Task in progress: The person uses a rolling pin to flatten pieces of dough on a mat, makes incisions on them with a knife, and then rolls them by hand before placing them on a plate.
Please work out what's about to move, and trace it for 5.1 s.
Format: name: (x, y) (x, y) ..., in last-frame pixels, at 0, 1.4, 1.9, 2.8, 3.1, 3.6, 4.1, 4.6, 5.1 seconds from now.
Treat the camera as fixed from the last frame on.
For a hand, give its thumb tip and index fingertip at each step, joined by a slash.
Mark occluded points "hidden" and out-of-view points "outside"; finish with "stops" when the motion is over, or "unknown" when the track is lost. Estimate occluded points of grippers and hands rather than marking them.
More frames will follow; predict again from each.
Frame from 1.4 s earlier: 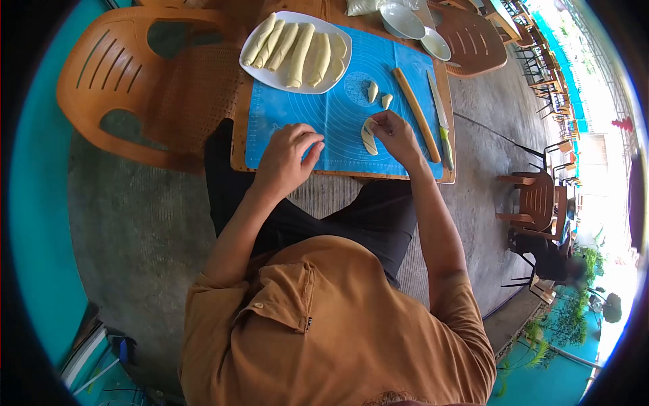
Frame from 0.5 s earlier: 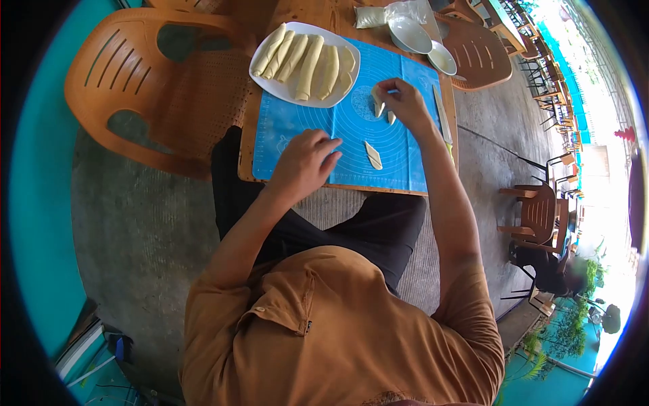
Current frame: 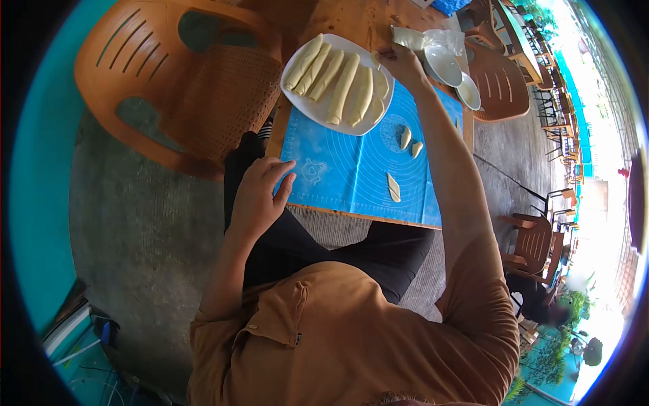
leaf-shaped dough piece: (381, 83) (381, 83) (380, 73) (380, 75) (396, 80) (415, 177) stops
left hand: (293, 173)/(292, 159) (296, 171)/(296, 158) (298, 177)/(298, 164) (300, 181)/(301, 167) (310, 184)/(313, 170) (352, 197)/(355, 185) (359, 203)/(361, 192) (350, 200)/(352, 188) (340, 195)/(343, 183)
right hand: (374, 52)/(378, 48) (378, 81)/(389, 84) (378, 84)/(386, 78) (383, 77)/(388, 69) (397, 74)/(404, 67) (418, 172)/(421, 163) (399, 186)/(407, 183) (392, 185)/(402, 184) (395, 184)/(400, 178)

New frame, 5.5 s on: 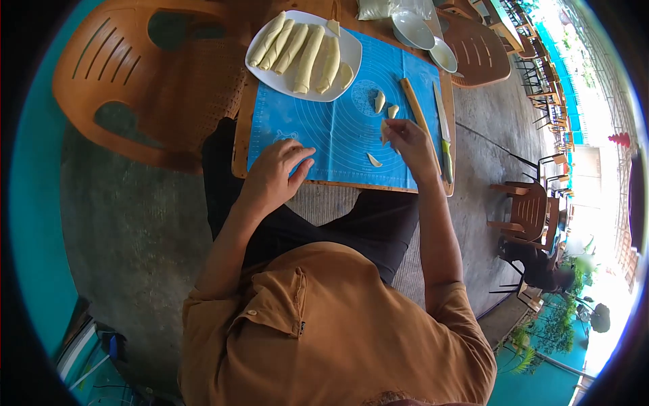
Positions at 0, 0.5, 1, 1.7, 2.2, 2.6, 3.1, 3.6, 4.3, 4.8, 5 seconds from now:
scored dough strip: (385, 132) (356, 43) (349, 40) stops
tiny dough sliver: (374, 160) (374, 160) (374, 160) (374, 160) (373, 160) (372, 160) (376, 126) (356, 58) stops
left hand: (311, 159)/(311, 147) (290, 154)/(289, 141) (283, 151)/(282, 138) (299, 156)/(300, 143) (320, 167)/(321, 154) (316, 168)/(316, 155) (304, 164)/(304, 151) (296, 162)/(295, 149) stops
right hand: (385, 126)/(384, 121) (353, 41)/(357, 37) (347, 37)/(352, 32) (382, 104)/(385, 105) (373, 163)/(381, 159) (371, 164)/(378, 159) (372, 128)/(379, 124) (350, 56)/(357, 54) (355, 57)/(361, 59) stops

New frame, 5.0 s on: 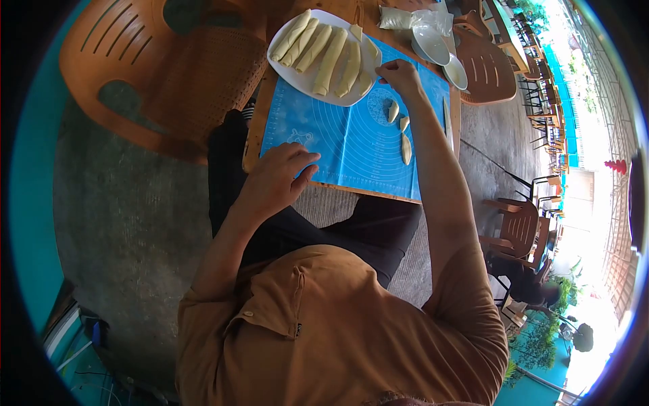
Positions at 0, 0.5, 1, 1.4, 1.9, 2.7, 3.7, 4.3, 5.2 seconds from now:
wide tapered dough piece: (363, 83) (363, 83) (363, 83) (362, 84) (362, 79) (377, 97) (375, 155) stops
wooden rolling pin: (431, 138) (431, 138) (431, 138) (431, 138) (431, 138) (431, 138) (433, 139) (442, 138) (390, 169)
left hand: (314, 167)/(315, 153) (311, 166)/(312, 152) (310, 166)/(311, 153) (311, 165)/(314, 152) (315, 171)/(318, 158) (323, 174)/(324, 161) (365, 187)/(373, 163) (362, 189)/(371, 167) (358, 163)/(367, 136)
right hand: (375, 66)/(381, 68) (372, 61)/(375, 61) (375, 67)/(380, 68) (362, 77)/(375, 77) (360, 78)/(369, 71) (380, 88)/(387, 82) (434, 150)/(445, 140) (441, 147)/(448, 140) (395, 178)/(399, 160)

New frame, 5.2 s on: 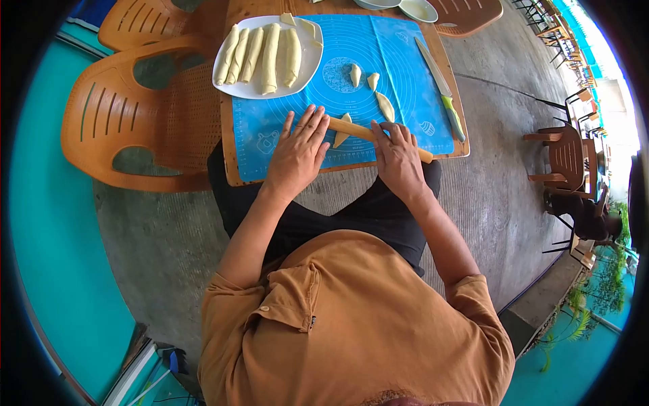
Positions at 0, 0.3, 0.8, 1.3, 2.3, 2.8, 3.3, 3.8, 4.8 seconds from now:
wooden rolling pin: (367, 134) (365, 127) (369, 113) (373, 107) (364, 136) (362, 149) (360, 158) (355, 164) (419, 74)
left hand: (328, 141)/(326, 112) (333, 128)/(329, 102) (340, 106)/(335, 83) (339, 92)/(336, 75) (317, 139)/(328, 118) (319, 146)/(327, 124) (314, 161)/(320, 135) (316, 171)/(319, 148) (347, 164)/(348, 136)
right hand: (376, 142)/(372, 121) (378, 132)/(377, 115) (382, 108)/(386, 107) (380, 117)/(382, 103) (374, 154)/(371, 126) (373, 171)/(364, 148) (369, 175)/(357, 154) (363, 178)/(353, 161) (415, 78)/(416, 62)

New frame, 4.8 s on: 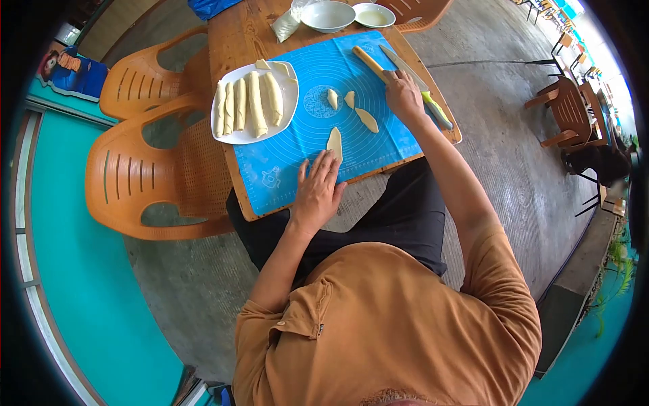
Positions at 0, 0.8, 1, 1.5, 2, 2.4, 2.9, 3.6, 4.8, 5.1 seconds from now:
green-handled knife: (421, 87) (418, 81) (429, 81) (374, 160) (359, 166) (358, 166) (357, 166) (355, 169) (354, 174) (351, 177)
left hand: (343, 181)/(337, 156) (345, 180)/(338, 155) (345, 179)/(338, 155) (339, 170)/(334, 148) (340, 166)/(334, 145) (340, 167)/(333, 146) (340, 168)/(332, 146) (339, 168)/(332, 145) stops
right hand: (388, 84)/(384, 69) (419, 89)/(423, 83) (429, 85)/(431, 82) (388, 185)/(393, 179) (373, 199)/(372, 163) (373, 201)/(371, 165) (370, 198)/(368, 164) (369, 207)/(362, 168) (367, 208)/(365, 171) (364, 211)/(363, 174)

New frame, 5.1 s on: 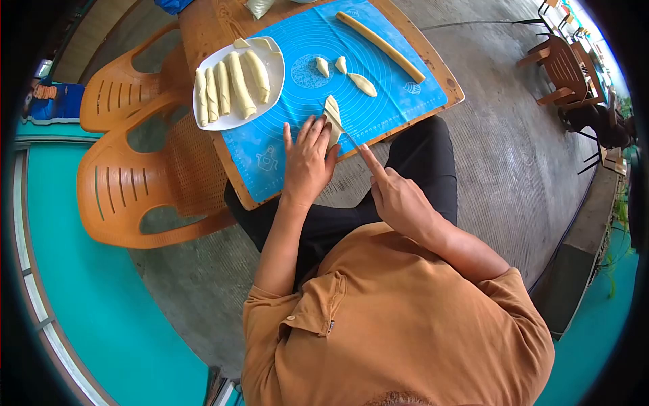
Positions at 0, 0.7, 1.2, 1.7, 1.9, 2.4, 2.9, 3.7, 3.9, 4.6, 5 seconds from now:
green-handled knife: (356, 146) (356, 148) (359, 147) (360, 148) (357, 156) (355, 161) (355, 162) (357, 158) (355, 158) (352, 164) (351, 164)
left hand: (337, 143)/(328, 121) (337, 143)/(327, 122) (337, 143)/(328, 122) (336, 145)/(326, 122) (332, 150)/(326, 130) (330, 153)/(329, 138) (331, 154)/(330, 138) (333, 156)/(329, 138) (333, 155)/(329, 138) (328, 158)/(324, 149) (329, 155)/(322, 145)
right hand: (374, 182)/(368, 141) (374, 187)/(364, 144) (375, 175)/(371, 137) (374, 177)/(369, 139) (373, 187)/(368, 147) (369, 191)/(364, 154) (369, 193)/(365, 154) (381, 190)/(366, 150) (376, 190)/(365, 150) (376, 195)/(367, 158) (376, 195)/(367, 158)

